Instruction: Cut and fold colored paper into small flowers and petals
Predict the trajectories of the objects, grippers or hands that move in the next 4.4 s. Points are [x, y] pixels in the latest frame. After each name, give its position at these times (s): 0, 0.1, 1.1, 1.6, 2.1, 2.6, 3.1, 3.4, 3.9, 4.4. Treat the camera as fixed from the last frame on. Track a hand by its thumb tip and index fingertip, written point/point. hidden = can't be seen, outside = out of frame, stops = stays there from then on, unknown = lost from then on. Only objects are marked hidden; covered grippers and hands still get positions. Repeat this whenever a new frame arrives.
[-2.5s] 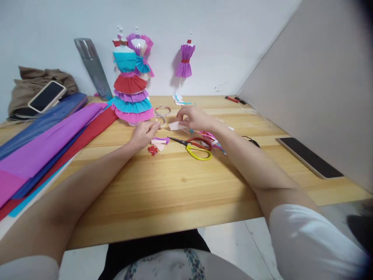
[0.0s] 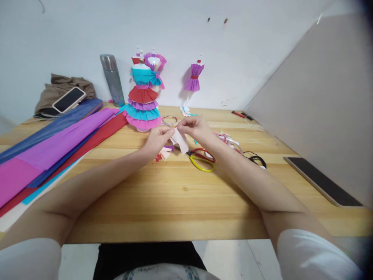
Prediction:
small pale pink paper piece: [180, 140] [179, 140] [180, 142] [176, 134] [176, 133] [177, 130] [177, 134] [177, 134] [176, 135] [174, 132]
right hand: [176, 128]/[177, 130] [176, 128]/[178, 131] [173, 129]/[178, 132] [174, 133]/[169, 122] [174, 137]/[169, 132] [175, 132]/[177, 133] [172, 132]/[174, 133] [174, 130]/[177, 134] [173, 132]/[180, 136] [193, 144]/[195, 145]

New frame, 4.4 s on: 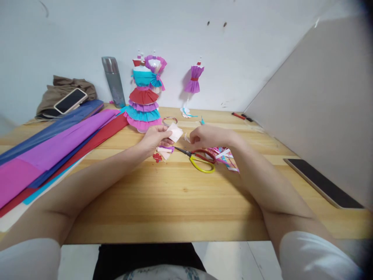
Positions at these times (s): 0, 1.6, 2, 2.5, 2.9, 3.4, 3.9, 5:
scissors with yellow and red handles: [197, 159] [203, 148] [201, 148] stops
right hand: [193, 145]/[195, 146] [191, 152]/[191, 147] [190, 154]/[189, 149] [191, 153]/[190, 150] [188, 154]/[192, 151] [190, 152]/[197, 153] [189, 153]/[197, 153] [186, 155]/[196, 154]

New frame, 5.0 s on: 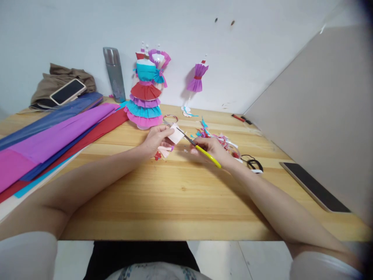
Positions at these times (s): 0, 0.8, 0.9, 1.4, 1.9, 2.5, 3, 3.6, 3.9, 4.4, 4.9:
small pale pink paper piece: [176, 134] [179, 142] [179, 142] [179, 142] [178, 142] [179, 143] [178, 143] [178, 138] [179, 133] [174, 120] [174, 122]
left hand: [176, 130]/[175, 134] [182, 137]/[178, 142] [183, 137]/[179, 142] [183, 137]/[177, 141] [180, 137]/[176, 141] [181, 138]/[176, 141] [181, 137]/[177, 141] [182, 132]/[177, 137] [181, 129]/[179, 131] [174, 115]/[171, 117] [174, 111]/[171, 117]
right hand: [186, 154]/[196, 153] [186, 155]/[191, 155] [185, 155]/[191, 155] [185, 156]/[190, 155] [185, 156]/[193, 155] [185, 158]/[191, 155] [185, 153]/[191, 154] [197, 152]/[200, 152] [181, 136]/[179, 133] [172, 117]/[179, 117] [176, 119]/[179, 118]

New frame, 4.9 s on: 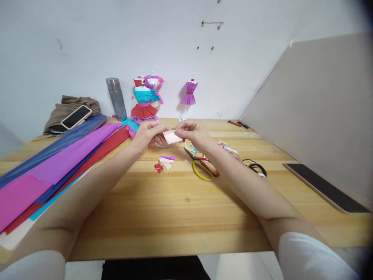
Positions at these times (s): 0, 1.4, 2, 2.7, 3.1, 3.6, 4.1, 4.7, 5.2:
small pale pink paper piece: [172, 137] [171, 136] [171, 139] [171, 137] [172, 134] [172, 131] stops
left hand: [171, 127]/[168, 132] [170, 134]/[169, 133] [171, 138]/[169, 139] [169, 137]/[168, 136] [170, 135]/[169, 136] [171, 131]/[167, 131] [170, 131]/[166, 131] [169, 134]/[165, 134] [167, 136]/[166, 134]

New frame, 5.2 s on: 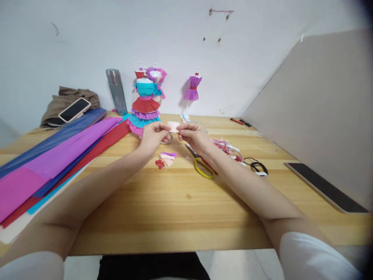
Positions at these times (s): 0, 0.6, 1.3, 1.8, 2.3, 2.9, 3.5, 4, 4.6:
left hand: [169, 131]/[169, 129] [171, 131]/[169, 128] [173, 129]/[173, 129] [171, 130]/[173, 130] [172, 130]/[174, 130] [172, 130]/[172, 130] [175, 129]/[173, 128] [176, 132]/[173, 133] [177, 138]/[176, 131]

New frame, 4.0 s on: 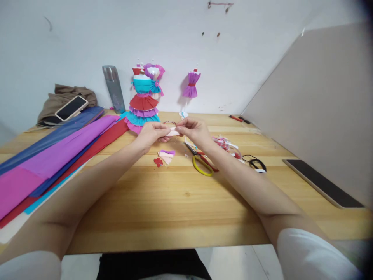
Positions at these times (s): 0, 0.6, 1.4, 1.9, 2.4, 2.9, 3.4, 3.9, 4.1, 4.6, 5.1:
left hand: [174, 130]/[171, 131] [175, 136]/[174, 128] [171, 130]/[172, 129] [173, 129]/[172, 127] [173, 131]/[171, 127] [169, 133]/[169, 131] [172, 135]/[169, 135] [169, 133]/[168, 134] [170, 132]/[169, 134] [167, 132]/[167, 134] [167, 133]/[165, 137]

